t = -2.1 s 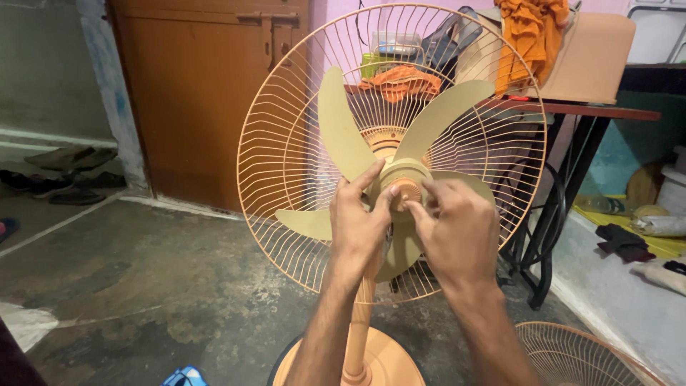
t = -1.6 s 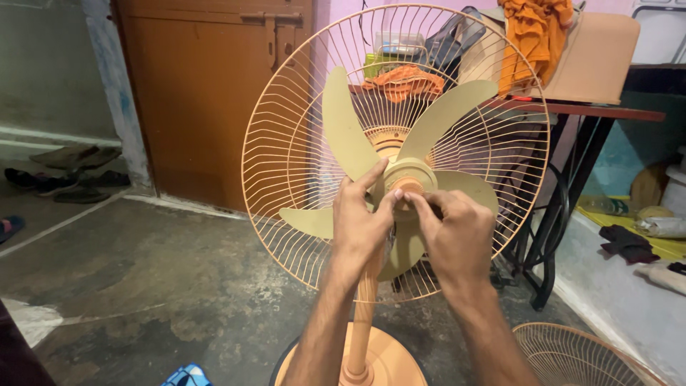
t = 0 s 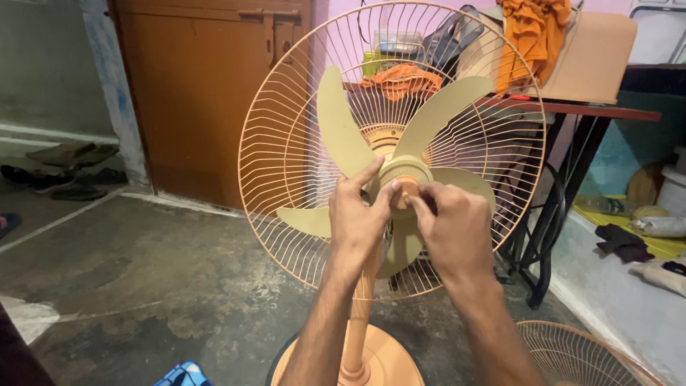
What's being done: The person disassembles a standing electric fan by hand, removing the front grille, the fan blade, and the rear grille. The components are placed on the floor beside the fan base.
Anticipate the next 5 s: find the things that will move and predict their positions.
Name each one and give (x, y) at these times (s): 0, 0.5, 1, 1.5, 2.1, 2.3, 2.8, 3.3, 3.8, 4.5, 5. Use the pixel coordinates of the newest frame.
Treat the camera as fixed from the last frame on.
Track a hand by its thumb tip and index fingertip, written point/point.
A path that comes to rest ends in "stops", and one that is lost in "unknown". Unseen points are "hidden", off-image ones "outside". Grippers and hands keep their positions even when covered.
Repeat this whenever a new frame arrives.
right hand: (408, 197)/(420, 185) (409, 196)/(422, 185) (402, 202)/(411, 178) (406, 214)/(418, 184) (401, 213)/(421, 191) (409, 210)/(409, 176) (406, 217)/(423, 186) (401, 206)/(420, 195) (403, 207)/(416, 184) (406, 207)/(417, 187) (406, 205)/(411, 174)

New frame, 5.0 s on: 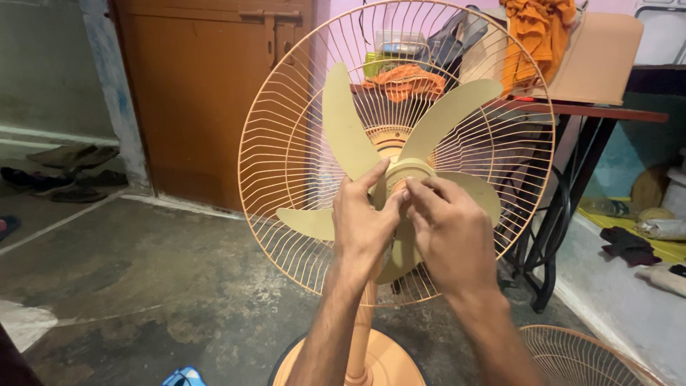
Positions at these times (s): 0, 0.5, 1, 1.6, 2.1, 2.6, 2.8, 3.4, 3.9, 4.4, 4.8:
right hand: (409, 210)/(414, 178) (410, 221)/(423, 189) (403, 210)/(420, 191) (404, 210)/(421, 193) (406, 210)/(422, 194) (410, 207)/(410, 180) (411, 211)/(421, 189) (406, 211)/(415, 179) (407, 218)/(420, 183) (403, 212)/(422, 203) (408, 208)/(418, 183)

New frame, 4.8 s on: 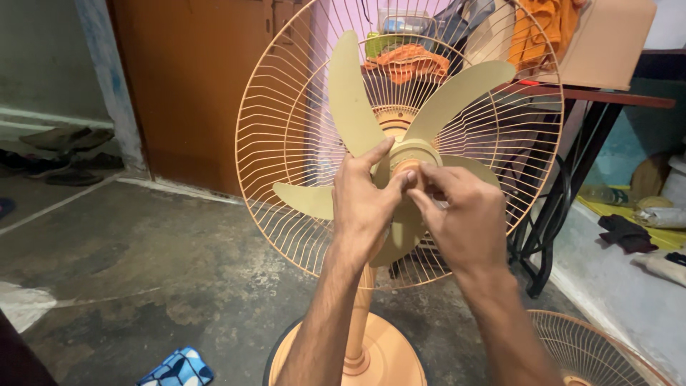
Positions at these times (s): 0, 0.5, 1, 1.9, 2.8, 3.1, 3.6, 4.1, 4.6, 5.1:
left hand: (413, 174)/(388, 138) (410, 172)/(387, 138) (412, 176)/(388, 139) (387, 189)/(376, 127) (393, 205)/(385, 187) (392, 198)/(405, 123) (391, 193)/(391, 138) (391, 190)/(377, 148) (394, 194)/(384, 142) (382, 195)/(389, 140)
right hand: (410, 190)/(422, 164) (415, 193)/(429, 161) (409, 193)/(428, 174) (398, 184)/(421, 156) (399, 195)/(397, 162) (401, 196)/(397, 171) (404, 189)/(410, 155) (393, 175)/(424, 155) (397, 183)/(419, 156) (397, 192)/(425, 169)

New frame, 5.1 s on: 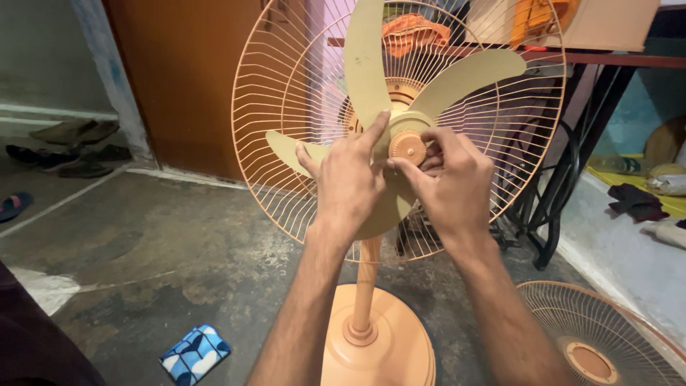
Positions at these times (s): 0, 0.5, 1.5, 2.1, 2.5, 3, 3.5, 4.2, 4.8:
left hand: (380, 168)/(386, 111) (394, 158)/(386, 109) (395, 166)/(377, 130) (397, 144)/(392, 131) (402, 157)/(394, 138) (396, 149)/(387, 139) (391, 144)/(392, 136) (397, 153)/(391, 137) (401, 158)/(386, 146)
right hand: (394, 164)/(423, 138) (415, 143)/(419, 146) (425, 149)/(426, 127) (416, 154)/(425, 128) (420, 144)/(420, 122) (408, 153)/(413, 123) (412, 154)/(422, 142) (421, 149)/(424, 130) (418, 147)/(407, 122)

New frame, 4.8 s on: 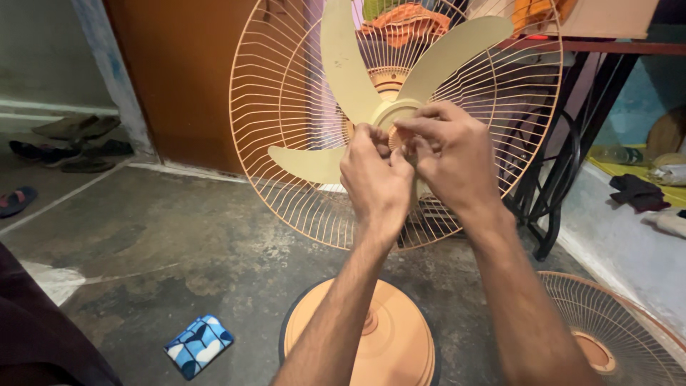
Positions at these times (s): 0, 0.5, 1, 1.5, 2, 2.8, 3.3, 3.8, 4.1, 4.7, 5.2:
left hand: (398, 150)/(383, 137) (397, 138)/(389, 125) (397, 139)/(387, 132) (403, 144)/(385, 137) (398, 144)/(391, 125) (397, 138)/(390, 123) (404, 149)/(385, 147) (400, 146)/(383, 133) (403, 145)/(382, 142) (404, 139)/(389, 132) (397, 143)/(388, 129)
right hand: (414, 138)/(403, 113) (412, 144)/(421, 137) (412, 135)/(412, 115) (417, 138)/(414, 117) (413, 140)/(419, 124) (411, 146)/(417, 119) (415, 144)/(408, 116) (417, 146)/(414, 117) (413, 144)/(411, 117) (418, 141)/(422, 121) (418, 144)/(421, 130)

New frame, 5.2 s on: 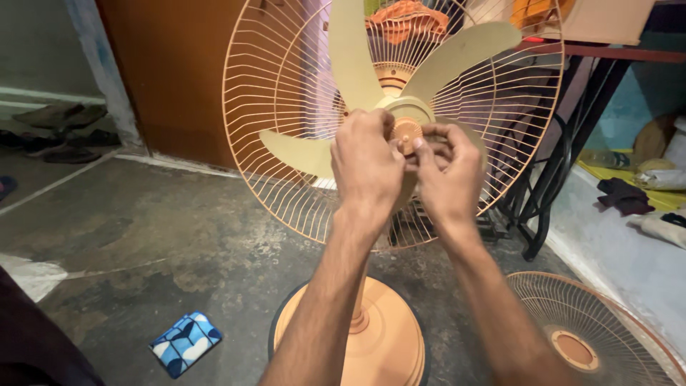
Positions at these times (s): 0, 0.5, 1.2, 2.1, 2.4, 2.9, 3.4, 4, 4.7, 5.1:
left hand: (395, 139)/(387, 125) (381, 145)/(386, 115) (375, 147)/(381, 124) (393, 145)/(386, 128) (393, 145)/(386, 131) (390, 143)/(385, 128) (392, 147)/(386, 129) (393, 141)/(385, 127) (393, 137)/(384, 126) (391, 135)/(385, 126)
right hand: (417, 141)/(420, 127) (400, 156)/(405, 112) (391, 158)/(412, 109) (409, 139)/(417, 113) (410, 139)/(421, 135) (416, 137)/(420, 119) (418, 144)/(423, 145) (411, 143)/(423, 129) (410, 145)/(413, 110) (398, 151)/(418, 119)

